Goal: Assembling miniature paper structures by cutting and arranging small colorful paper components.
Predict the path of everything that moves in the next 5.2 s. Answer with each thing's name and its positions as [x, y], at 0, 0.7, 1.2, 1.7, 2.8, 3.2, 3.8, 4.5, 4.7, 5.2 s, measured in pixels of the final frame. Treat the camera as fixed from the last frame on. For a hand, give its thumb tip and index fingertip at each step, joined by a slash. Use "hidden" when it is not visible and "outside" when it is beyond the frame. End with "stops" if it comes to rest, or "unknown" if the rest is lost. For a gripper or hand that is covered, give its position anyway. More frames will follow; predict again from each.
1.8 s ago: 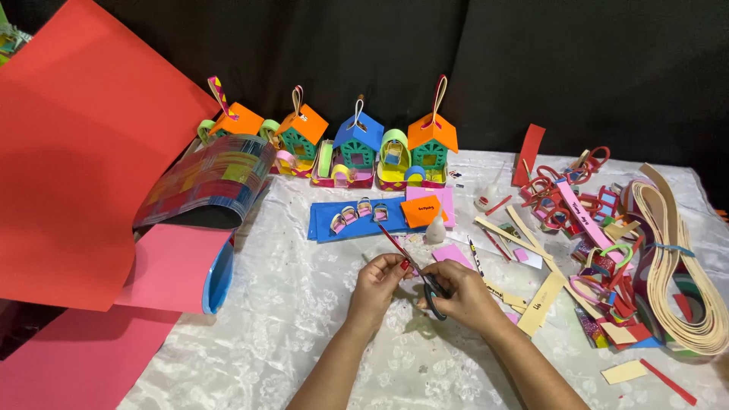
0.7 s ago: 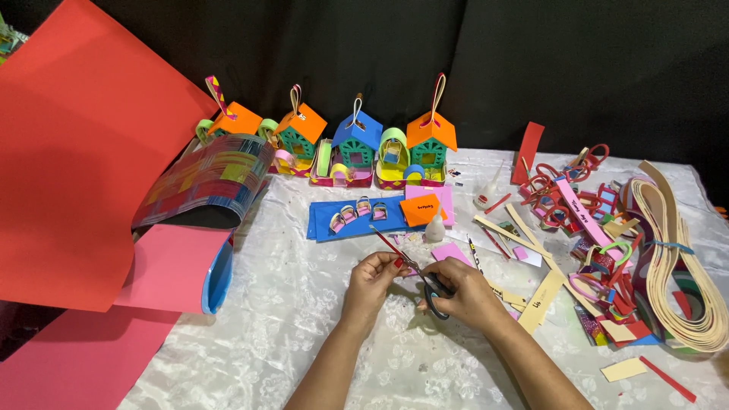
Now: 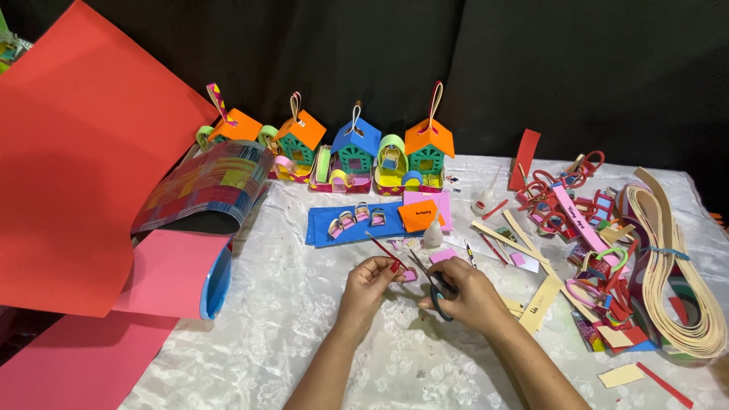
black and teal scissors: [432, 286] [425, 286] [426, 286] [428, 286] [484, 265] [502, 254] [483, 251] [499, 253] stops
thin red paper strip: [385, 251] [394, 251] [394, 252] [393, 251] [384, 252] [406, 263] [403, 259] [423, 271] [426, 270] [420, 271]
left hand: [395, 266]/[397, 264] [404, 269]/[407, 267] [404, 271]/[408, 270] [406, 272]/[410, 271] [387, 268]/[385, 265] [383, 265]/[387, 258] [381, 270]/[387, 263] [396, 276]/[409, 268] [400, 275]/[407, 264] [408, 280]/[413, 269]
right hand: [417, 305]/[429, 274] [412, 310]/[424, 280] [413, 311]/[423, 282] [414, 313]/[424, 282] [476, 276]/[493, 264] [493, 267]/[509, 253] [482, 256]/[481, 247] [446, 270]/[441, 254] [448, 269]/[441, 258] [430, 279]/[428, 273]

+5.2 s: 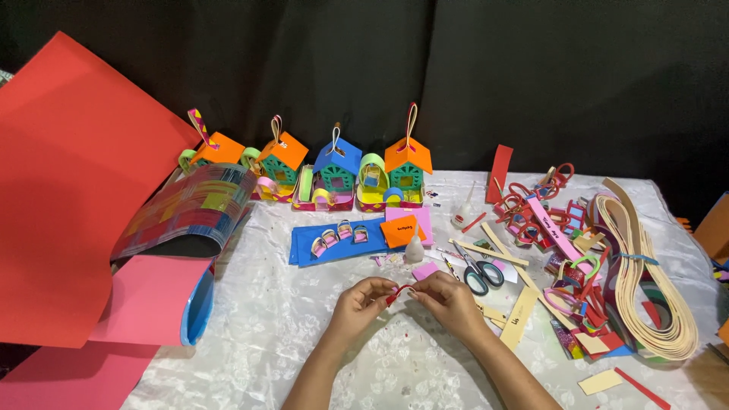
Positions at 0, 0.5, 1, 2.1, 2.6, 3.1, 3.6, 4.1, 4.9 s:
thin red paper strip: [403, 288] [400, 291] [396, 288] [379, 282] [387, 285] [392, 281] [404, 291] [398, 290] [394, 284]
left hand: [391, 298]/[396, 287] [392, 300]/[398, 287] [391, 303]/[396, 285] [381, 298]/[381, 270] [381, 299]/[384, 267] [392, 292]/[396, 284] [389, 301]/[399, 288] [386, 296]/[394, 287] [386, 290]/[391, 283]
right hand: [413, 296]/[412, 289] [404, 304]/[406, 299] [425, 279]/[421, 271] [470, 274]/[472, 254] [478, 276]/[481, 252] [482, 286]/[481, 260] [423, 290]/[415, 272] [412, 295]/[407, 281] [401, 288]/[397, 281]

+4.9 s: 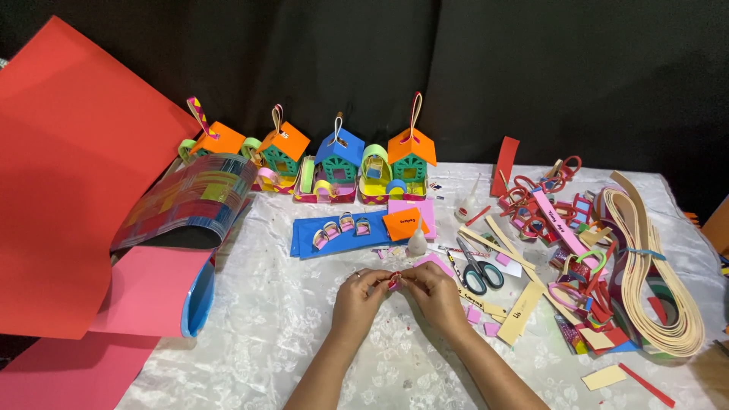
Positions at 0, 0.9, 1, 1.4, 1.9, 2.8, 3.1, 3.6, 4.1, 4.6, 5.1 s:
thin red paper strip: [395, 277] [394, 271] [394, 272] [393, 280] [384, 279] [381, 271] [384, 273] [388, 275] [384, 271] stops
small translucent glue bottle: [417, 241] [417, 241] [417, 241] [417, 241] [417, 241] [418, 242] [416, 242] [423, 249] [423, 265] [445, 256] [444, 257]
left hand: [388, 283]/[393, 276] [388, 285]/[387, 264] [389, 288]/[389, 264] [387, 283]/[397, 271] [381, 279]/[389, 269] [390, 295]/[390, 277] [391, 304]/[387, 284] [392, 295]/[395, 275] [397, 292]/[392, 271] [378, 285]/[388, 283] [371, 286]/[381, 261]
right hand: [403, 281]/[399, 274] [401, 281]/[400, 272] [401, 282]/[400, 272] [400, 289]/[399, 286] [415, 277]/[413, 268] [423, 253]/[430, 235] [415, 249]/[422, 236] [423, 254]/[429, 250] [419, 271]/[428, 269] [446, 263]/[445, 250] [449, 262]/[446, 249]

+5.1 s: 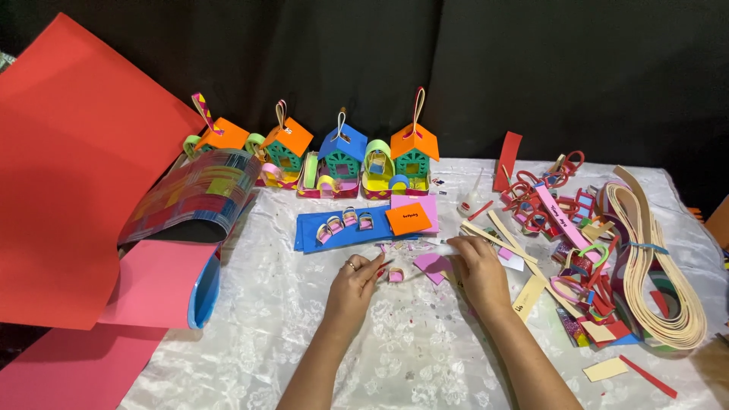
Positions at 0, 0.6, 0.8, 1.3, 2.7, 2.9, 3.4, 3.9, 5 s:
left hand: [374, 278]/[384, 254] [376, 276]/[388, 267] stops
right hand: [451, 255]/[449, 242] [463, 252]/[455, 244] [465, 251]/[456, 245] [465, 251]/[456, 245] [467, 250]/[456, 245] [467, 250]/[456, 246] [468, 250]/[456, 246] [473, 251]/[462, 245] [449, 251]/[453, 238]

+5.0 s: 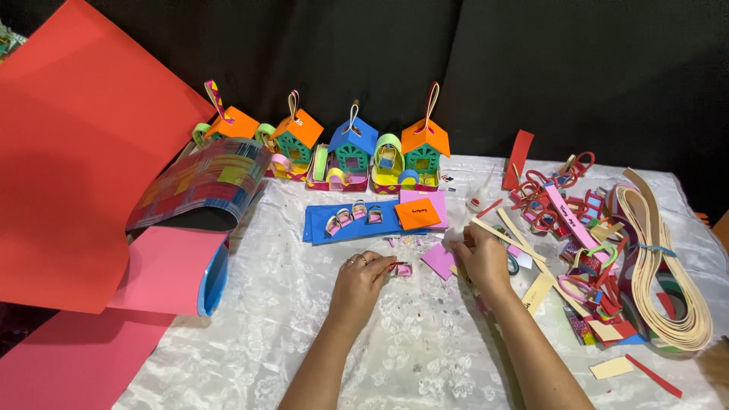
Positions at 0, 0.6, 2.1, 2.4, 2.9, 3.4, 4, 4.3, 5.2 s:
thin red paper strip: [398, 263] [398, 263] [403, 259] [406, 249] [407, 261] stops
small translucent glue bottle: [454, 238] [459, 228] stops
left hand: [388, 269]/[396, 262] [387, 268]/[396, 261] [394, 270]/[401, 262] [399, 279]/[368, 228] [396, 277]/[401, 259] [399, 277]/[403, 261] stops
right hand: [457, 247]/[461, 235] [459, 234]/[466, 223] [408, 264]/[405, 260] [415, 257]/[413, 251] [412, 263]/[410, 255] [411, 265]/[408, 258] stops

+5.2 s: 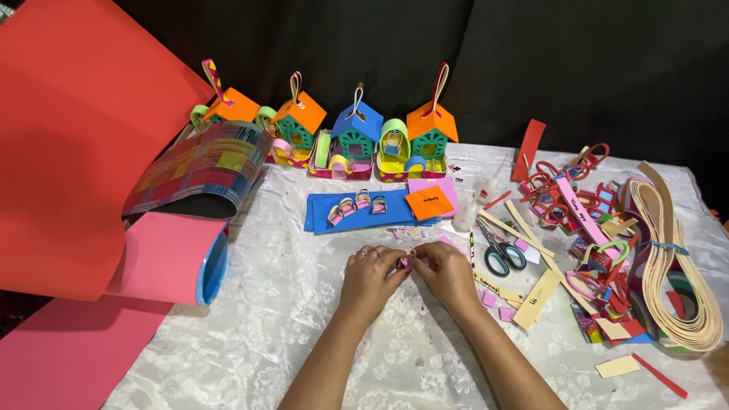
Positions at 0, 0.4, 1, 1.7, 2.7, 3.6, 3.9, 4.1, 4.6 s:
left hand: [406, 273]/[405, 256] [405, 273]/[405, 257] [405, 272]/[405, 256] [393, 273]/[392, 238] [392, 257]/[402, 251] [401, 259]/[406, 249] [398, 262]/[407, 250] [403, 265]/[408, 250] [405, 267]/[409, 245]
right hand: [412, 260]/[412, 254] [412, 264]/[415, 256] [412, 267]/[414, 255] [416, 261]/[411, 248] [406, 275]/[407, 248] [406, 275]/[405, 248] [407, 275]/[407, 246] [415, 274]/[413, 242] [417, 265]/[412, 238]

